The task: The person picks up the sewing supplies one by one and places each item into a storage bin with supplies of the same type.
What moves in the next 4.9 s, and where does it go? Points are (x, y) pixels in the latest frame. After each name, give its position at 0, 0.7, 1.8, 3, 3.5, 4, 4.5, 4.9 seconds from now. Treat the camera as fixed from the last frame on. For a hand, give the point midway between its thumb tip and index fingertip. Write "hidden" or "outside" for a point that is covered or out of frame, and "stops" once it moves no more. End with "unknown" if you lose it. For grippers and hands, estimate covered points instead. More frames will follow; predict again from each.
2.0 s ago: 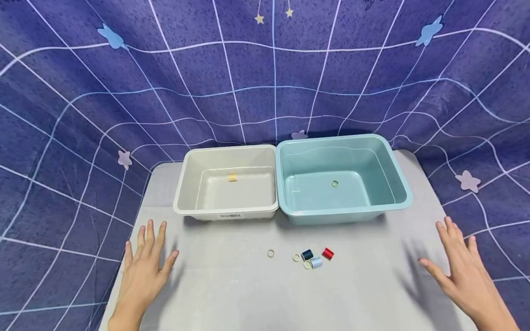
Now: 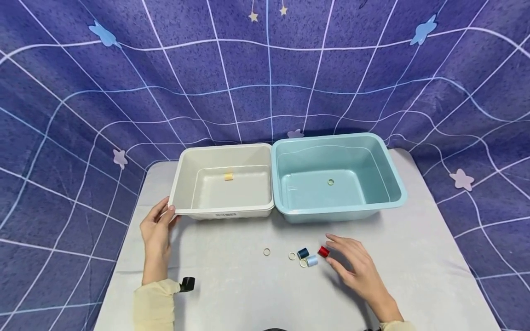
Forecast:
small metal ring thimble: (267, 251) (267, 251) (267, 251) (265, 254) (268, 252) (274, 250) (280, 246) (285, 241)
right hand: (320, 252) (294, 251) (262, 252) (258, 255) (261, 253) (266, 253) (271, 249) (276, 243)

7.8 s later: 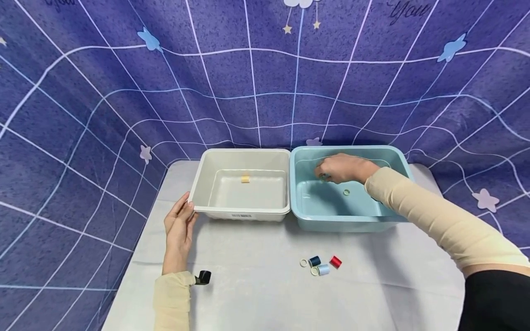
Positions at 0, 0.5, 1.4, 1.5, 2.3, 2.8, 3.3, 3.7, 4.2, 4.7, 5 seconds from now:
small metal ring thimble: (323, 177) (324, 183) (322, 191) stops
right hand: (321, 181) (318, 185) (319, 193) (320, 192) (330, 188) (327, 186) (329, 191) (331, 212) (331, 241) (334, 254) (336, 258)

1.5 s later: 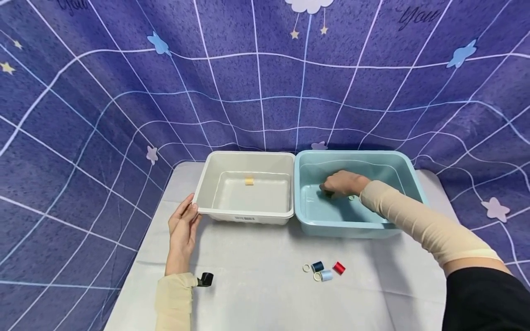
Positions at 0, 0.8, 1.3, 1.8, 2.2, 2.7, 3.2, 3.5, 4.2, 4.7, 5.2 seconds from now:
right hand: (325, 197) (335, 193) (332, 191) (334, 196) (336, 217) (336, 246) (338, 259) (341, 263) (336, 264) stops

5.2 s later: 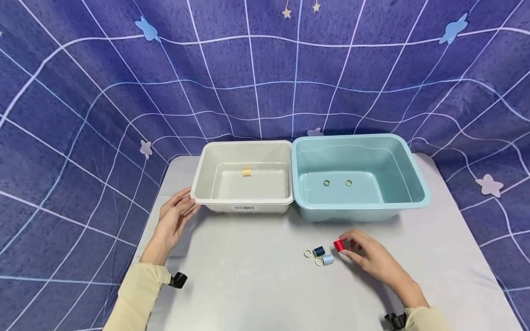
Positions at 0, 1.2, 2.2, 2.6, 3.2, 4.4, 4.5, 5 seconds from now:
red thread spool: (339, 246) (304, 234) (270, 193) (259, 175) (237, 160) (242, 165) (243, 165) (252, 170)
right hand: (335, 247) (301, 239) (267, 196) (254, 177) (233, 162) (239, 162) (240, 163) (249, 167)

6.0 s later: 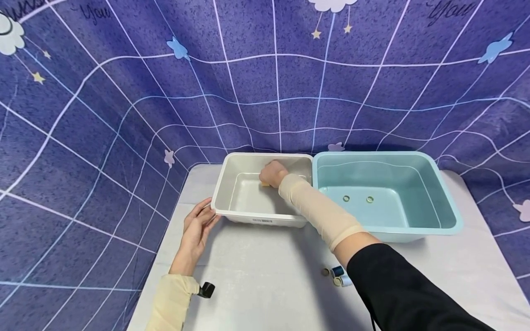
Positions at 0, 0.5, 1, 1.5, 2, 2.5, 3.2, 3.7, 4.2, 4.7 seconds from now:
right hand: (265, 180) (264, 179) (261, 176) (257, 182) (264, 192) (270, 209) (281, 232) (297, 245) (313, 253) (322, 264)

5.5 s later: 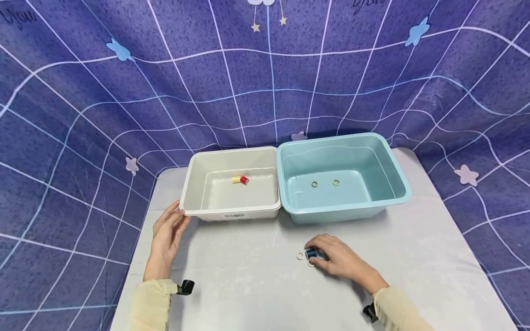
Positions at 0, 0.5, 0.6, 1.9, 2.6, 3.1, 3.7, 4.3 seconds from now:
dark blue thread spool: (311, 253) (312, 253) (312, 253) (308, 246) (294, 245) (279, 241) (260, 220) (252, 185)
right hand: (302, 253) (301, 253) (301, 252) (298, 247) (282, 248) (268, 243) (248, 223) (239, 188)

